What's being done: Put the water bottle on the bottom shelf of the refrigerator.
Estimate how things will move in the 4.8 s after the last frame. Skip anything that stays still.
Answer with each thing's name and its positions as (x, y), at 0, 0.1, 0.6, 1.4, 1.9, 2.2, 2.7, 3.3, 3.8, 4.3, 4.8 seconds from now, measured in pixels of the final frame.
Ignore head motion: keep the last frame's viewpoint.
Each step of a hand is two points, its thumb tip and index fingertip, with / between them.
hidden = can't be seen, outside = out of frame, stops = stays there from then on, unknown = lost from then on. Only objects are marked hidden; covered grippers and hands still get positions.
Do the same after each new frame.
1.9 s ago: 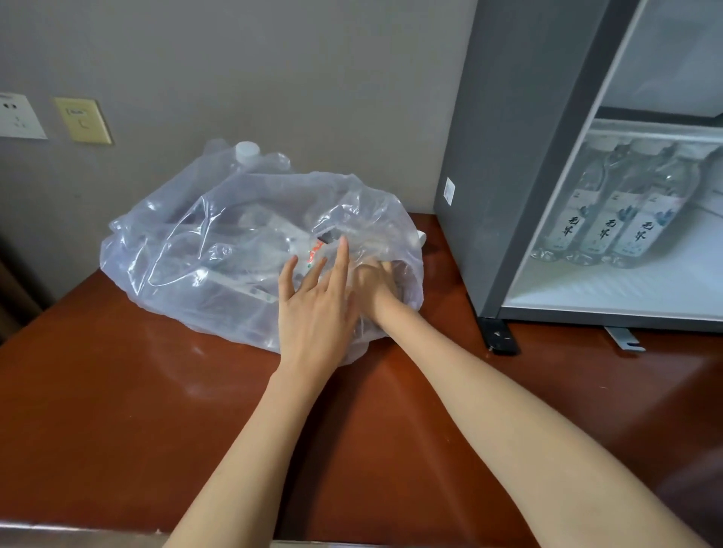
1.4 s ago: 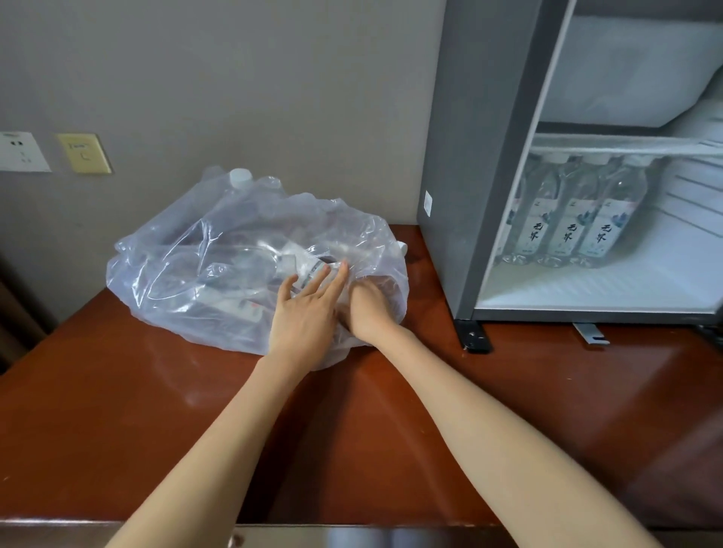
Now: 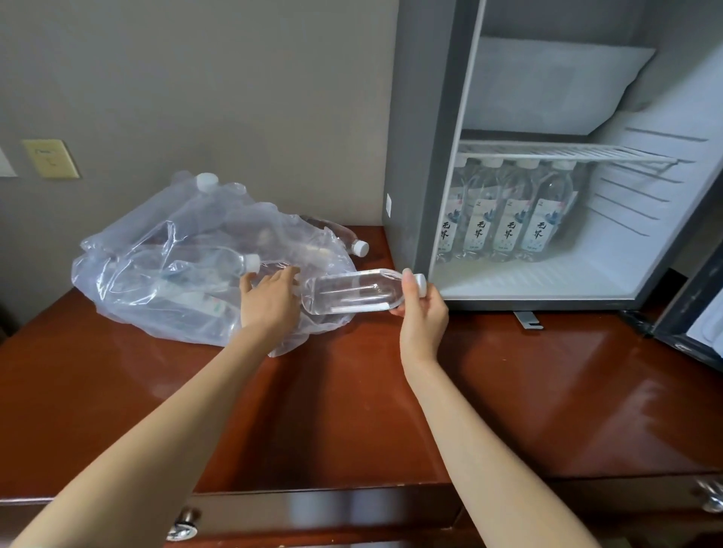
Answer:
clear water bottle with white cap: (359, 292) (364, 290) (370, 291) (376, 283) (391, 290) (390, 301) (485, 319) (596, 306) (625, 279) (630, 255) (607, 237)
translucent plastic bag: (215, 266) (212, 269) (305, 278) stops
left hand: (282, 292)/(296, 263) (283, 299)/(298, 275) (363, 330)/(357, 271) (383, 306)/(359, 263) (399, 309)/(399, 291) (399, 332)/(392, 296) (480, 350)/(452, 302) (581, 339)/(567, 289) (594, 312)/(591, 261) (594, 288)/(594, 241) (584, 281)/(576, 244)
right hand: (408, 274)/(401, 292) (415, 271)/(407, 288) (413, 268)/(415, 299) (409, 271)/(389, 273) (392, 279)/(385, 279) (395, 292)/(380, 296) (489, 313)/(459, 314) (588, 303)/(569, 298) (617, 286)/(605, 272) (620, 269)/(620, 249) (592, 271)/(604, 253)

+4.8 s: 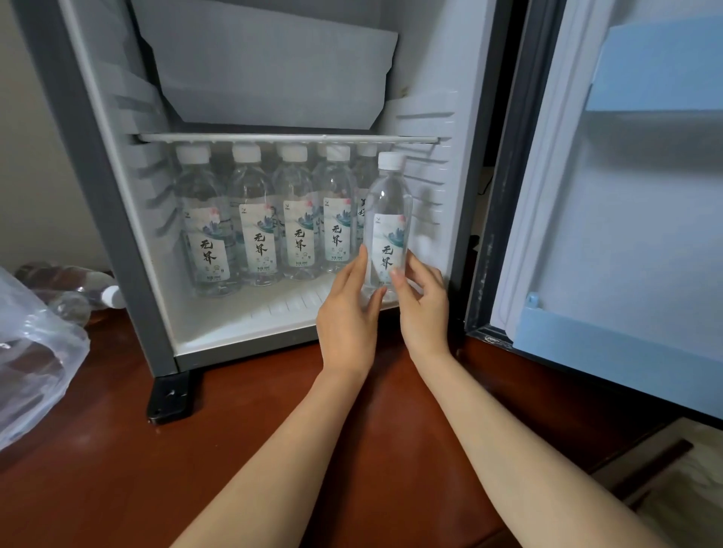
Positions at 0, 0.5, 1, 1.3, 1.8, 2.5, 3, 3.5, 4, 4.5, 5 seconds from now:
clear water bottle with white cap: (387, 229) (391, 227) (379, 214) stops
translucent plastic bag: (32, 356) (32, 356) (32, 356) (32, 356) (32, 356) (32, 356) (32, 356) (32, 356) outside outside outside
left hand: (383, 286)/(364, 243) (372, 302)/(382, 258) (360, 281)/(366, 238) (361, 281)/(369, 240) (370, 273)/(367, 244) (311, 344)/(336, 322) (133, 462)/(178, 415) outside outside outside outside
right hand: (392, 272)/(403, 249) (399, 272)/(408, 253) (396, 266)/(391, 243) (398, 274)/(387, 240) (397, 276)/(380, 250) (400, 302)/(384, 291) (359, 366)/(347, 355) outside outside outside outside

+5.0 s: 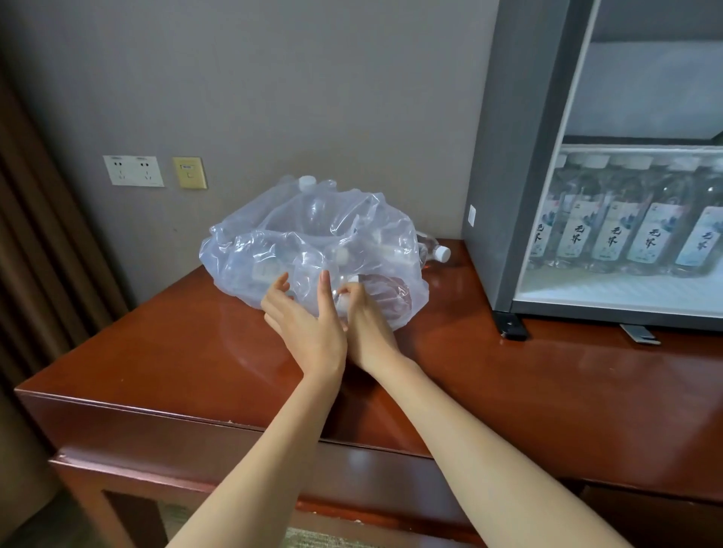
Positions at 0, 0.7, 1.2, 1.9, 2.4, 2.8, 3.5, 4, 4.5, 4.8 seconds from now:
clear water bottle with white cap: (291, 282) (294, 293) (291, 291) (329, 303) (376, 309) (417, 304) (393, 265) (392, 248) (480, 294) (536, 309)
left hand: (323, 272)/(287, 275) (319, 316)/(336, 276) (333, 325)/(374, 280) (363, 332)/(376, 284) (377, 334)/(368, 271) (432, 335)/(416, 282) (438, 257)/(408, 270) (423, 229)/(421, 250) (517, 281)/(490, 284) (584, 314)/(560, 298)
right hand: (324, 313)/(340, 290) (320, 325)/(342, 300) (324, 322)/(337, 297) (366, 317)/(373, 305) (431, 294)/(440, 314) (473, 276)/(471, 300) (473, 266)/(452, 263) (394, 310)/(407, 279) (463, 322)/(468, 294) (524, 350)/(523, 315)

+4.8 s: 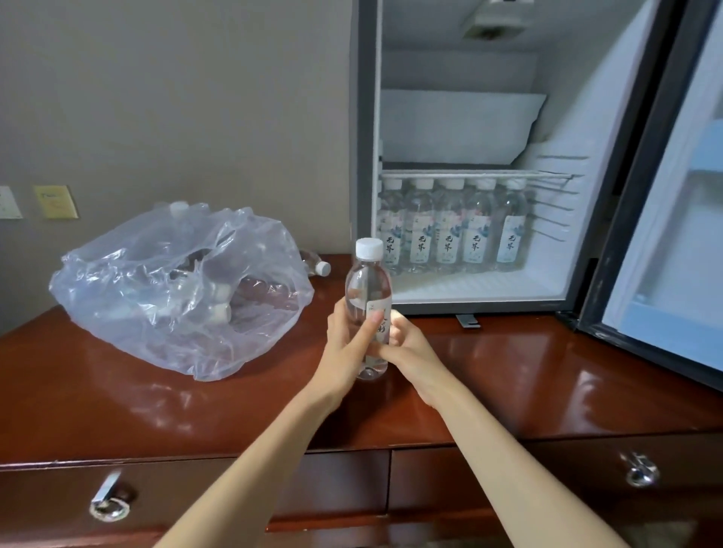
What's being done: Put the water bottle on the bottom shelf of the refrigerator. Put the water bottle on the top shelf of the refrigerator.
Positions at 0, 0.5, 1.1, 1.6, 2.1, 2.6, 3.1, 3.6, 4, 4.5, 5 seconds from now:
clear water bottle with white cap: (368, 310) (455, 306) (450, 285) (439, 283) (458, 128) (429, 83) (409, 101) (405, 104) (402, 105) (397, 106) (397, 108)
left hand: (384, 310)/(377, 298) (437, 350)/(437, 310) (458, 325)/(449, 305) (447, 329)/(442, 306) (457, 195)/(435, 136) (437, 130)/(409, 92) (408, 189)/(396, 131) (423, 181)/(403, 132) (422, 192)/(403, 141) (416, 192)/(401, 146) (418, 199)/(401, 146)
right hand: (360, 345)/(361, 316) (432, 334)/(439, 310) (441, 302)/(436, 293) (436, 311)/(436, 289) (448, 174)/(452, 147) (427, 123)/(431, 102) (406, 137)/(407, 123) (404, 139)/(403, 127) (405, 144)/(407, 125) (405, 155)/(399, 130) (407, 158)/(402, 141)

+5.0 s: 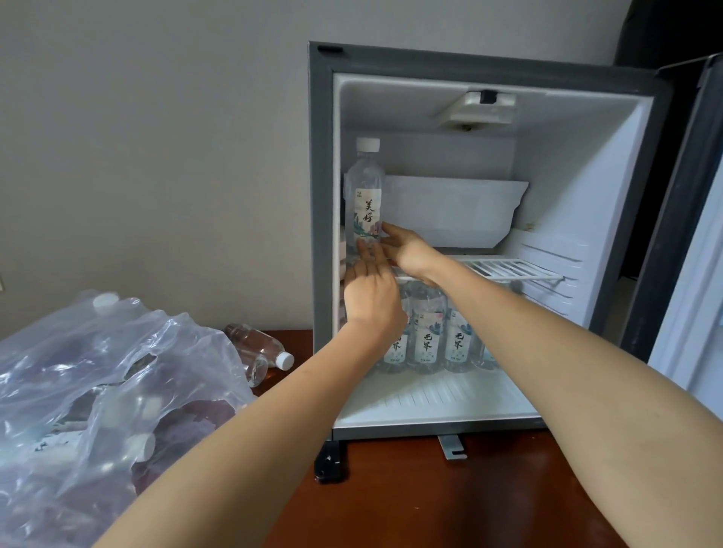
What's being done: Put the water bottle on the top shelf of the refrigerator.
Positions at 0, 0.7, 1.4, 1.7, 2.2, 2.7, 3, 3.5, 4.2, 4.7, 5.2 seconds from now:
clear water bottle with white cap: (66, 450) (66, 450) (66, 450) (66, 450) (66, 450) (66, 450) (61, 447) (86, 454) (149, 451) (161, 446) (182, 439)
left hand: (390, 300)/(370, 240) (323, 412)/(352, 363) outside/(115, 492) (105, 514)/(109, 462) (72, 496)/(99, 407) (107, 470)/(158, 413) (107, 466)/(156, 415) (104, 471)/(145, 453) (110, 449)/(149, 418) (192, 456)/(174, 407) (207, 461)/(187, 426)
right hand: (378, 248)/(373, 227) (390, 306)/(378, 292) (182, 526)/(167, 509) (158, 482)/(148, 459) (155, 471)/(137, 413) (154, 455)/(169, 426) (146, 470)/(166, 411) (135, 481)/(163, 456) (205, 423)/(218, 413) (176, 429)/(203, 408) (206, 402)/(219, 380)

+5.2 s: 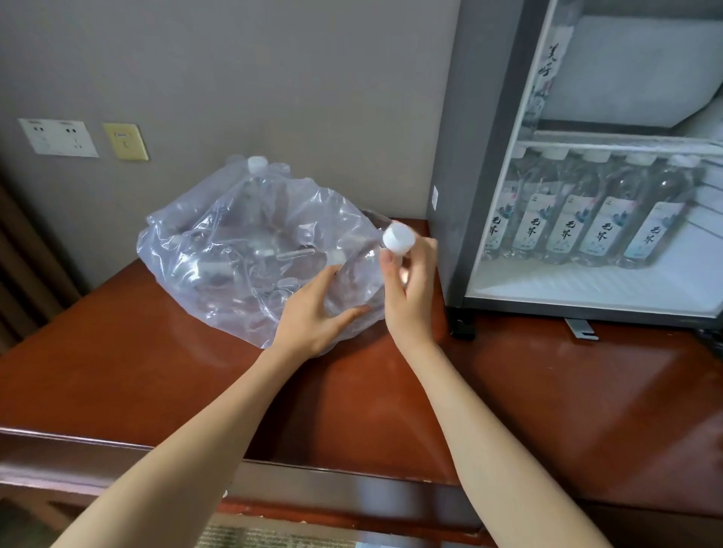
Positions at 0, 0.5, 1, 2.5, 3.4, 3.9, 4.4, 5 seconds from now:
clear water bottle with white cap: (359, 277) (337, 260) (405, 268) (565, 327) (613, 322) outside (642, 27) (623, 35)
left hand: (369, 302)/(346, 274) (340, 273)/(348, 280) (377, 323)/(374, 268) (529, 337)/(508, 296) (561, 359)/(546, 297) (646, 101)/(619, 29) (599, 107)/(576, 56) (551, 125)/(564, 93)
right hand: (384, 246)/(387, 232) (355, 261)/(343, 259) (401, 250)/(376, 261) (552, 309)/(517, 308) (562, 328)/(554, 311) (658, 50)/(644, 41) (587, 93)/(602, 58) (574, 103)/(586, 67)

